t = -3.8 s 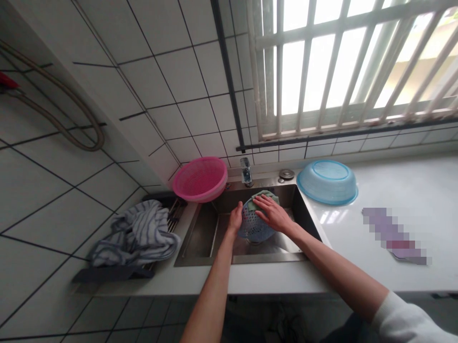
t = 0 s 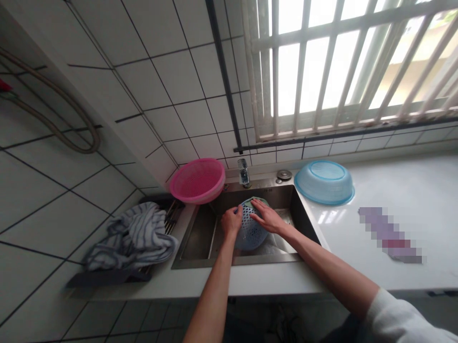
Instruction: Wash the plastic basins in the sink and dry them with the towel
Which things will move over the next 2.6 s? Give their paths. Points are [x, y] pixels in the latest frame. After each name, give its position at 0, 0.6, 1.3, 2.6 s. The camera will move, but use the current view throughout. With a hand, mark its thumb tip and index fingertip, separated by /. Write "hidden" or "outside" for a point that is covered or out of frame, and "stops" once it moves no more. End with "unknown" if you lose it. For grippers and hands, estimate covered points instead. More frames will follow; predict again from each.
pale blue perforated colander: [252, 226] [255, 217] [255, 220] [256, 226]
right hand: [250, 216]/[250, 202] [254, 209]/[252, 198] [249, 222]/[242, 211] [255, 213]/[252, 203]

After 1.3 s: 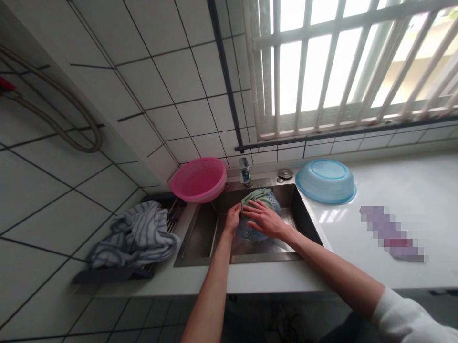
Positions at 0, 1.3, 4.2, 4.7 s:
right hand: [250, 221]/[243, 210] [256, 212]/[253, 202] [251, 218]/[246, 205] [252, 215]/[246, 204]

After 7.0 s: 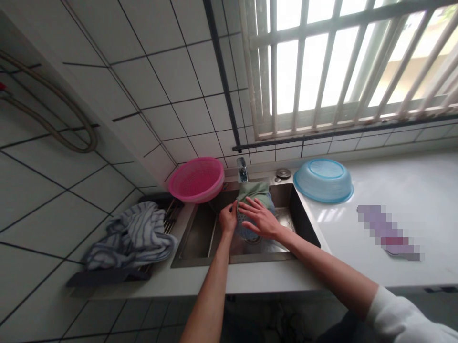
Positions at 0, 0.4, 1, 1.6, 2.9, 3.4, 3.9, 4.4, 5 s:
right hand: [245, 220]/[239, 205] [264, 194]/[259, 186] [254, 208]/[251, 193] [246, 226]/[239, 211] [248, 221]/[241, 205] [248, 221]/[241, 206] [250, 216]/[246, 203] [251, 216]/[243, 205] [256, 206]/[252, 192]

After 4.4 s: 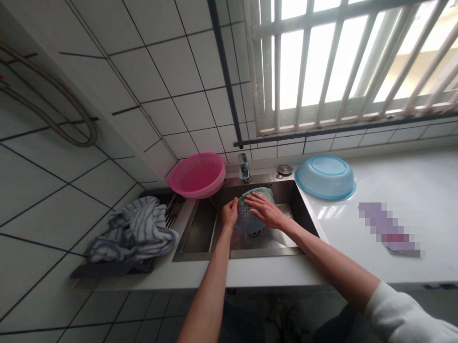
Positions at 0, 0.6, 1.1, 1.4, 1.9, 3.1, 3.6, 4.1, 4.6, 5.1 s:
pale blue perforated colander: [253, 212] [254, 213] [250, 207] [250, 207] [247, 207] [252, 210] [171, 151] [196, 172] stops
small green cloth: [259, 194] [260, 193] [239, 197] [239, 196] [239, 196] [275, 224] [284, 235] [273, 225] [280, 189] [294, 195]
left hand: [236, 198]/[239, 207] [236, 197]/[237, 207] [227, 197]/[232, 203] [223, 199]/[229, 203] [222, 199]/[229, 204] [244, 203]/[237, 214] [179, 172]/[174, 175] [213, 184]/[209, 186] [245, 204]/[246, 200] [242, 207]/[244, 208]
right hand: [251, 212]/[244, 201] [256, 202]/[253, 189] [244, 220]/[235, 207] [242, 226]/[233, 208] [245, 220]/[235, 211] [273, 215]/[271, 215] [279, 230]/[279, 229] [265, 216]/[271, 221] [282, 192]/[281, 186] [300, 196]/[299, 193]

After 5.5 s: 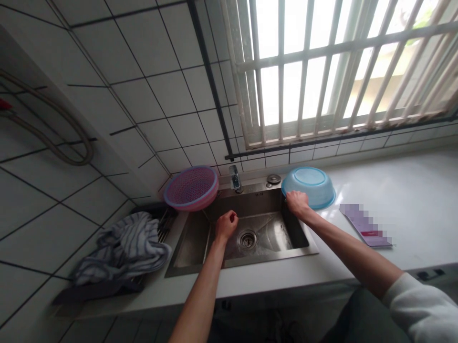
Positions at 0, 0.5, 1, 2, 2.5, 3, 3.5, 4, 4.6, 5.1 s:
small green cloth: [279, 203] [269, 205] [260, 202] [268, 206] hidden hidden hidden hidden [272, 206] [269, 205]
translucent blue plastic basin: [308, 188] [286, 196] [253, 225] [244, 211] [246, 215] [244, 220] [244, 216] stops
left hand: [235, 217]/[237, 218] [235, 216]/[237, 214] [233, 212]/[234, 208] [239, 171]/[241, 169] [227, 173]/[226, 168] [228, 211]/[231, 203] [226, 217]/[227, 206] [228, 218]/[227, 207] [237, 219]/[231, 208] [239, 176]/[235, 165]
right hand: [290, 201]/[289, 202] [272, 209]/[271, 203] [259, 208]/[260, 201] [264, 204]/[264, 205] [264, 205]/[264, 205] [258, 211]/[260, 207] [265, 216]/[267, 216] [265, 215]/[267, 215] [268, 206]/[271, 209] [266, 204]/[268, 208]

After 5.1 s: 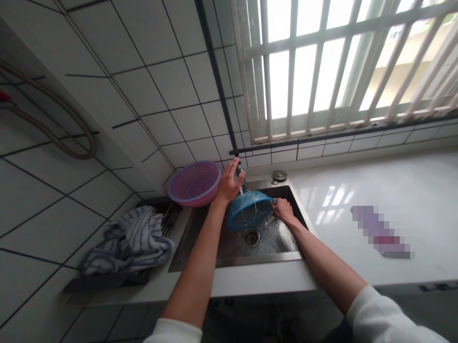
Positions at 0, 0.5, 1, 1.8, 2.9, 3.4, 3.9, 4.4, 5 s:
small green cloth: [274, 203] hidden hidden [271, 197] [256, 206] [271, 203] stops
translucent blue plastic basin: [250, 211] [251, 214] [257, 224] [252, 217] [253, 211] [247, 214] stops
left hand: [243, 172]/[240, 160] [234, 183]/[233, 177] [251, 221]/[243, 199] [242, 210]/[237, 198] stops
right hand: [270, 202]/[272, 205] [270, 202]/[272, 205] [271, 201]/[272, 203] [272, 193]/[267, 191] [259, 203]/[256, 206] [268, 196]/[267, 199] [269, 190]/[273, 202] [272, 189]/[272, 198] [272, 188]/[276, 202]

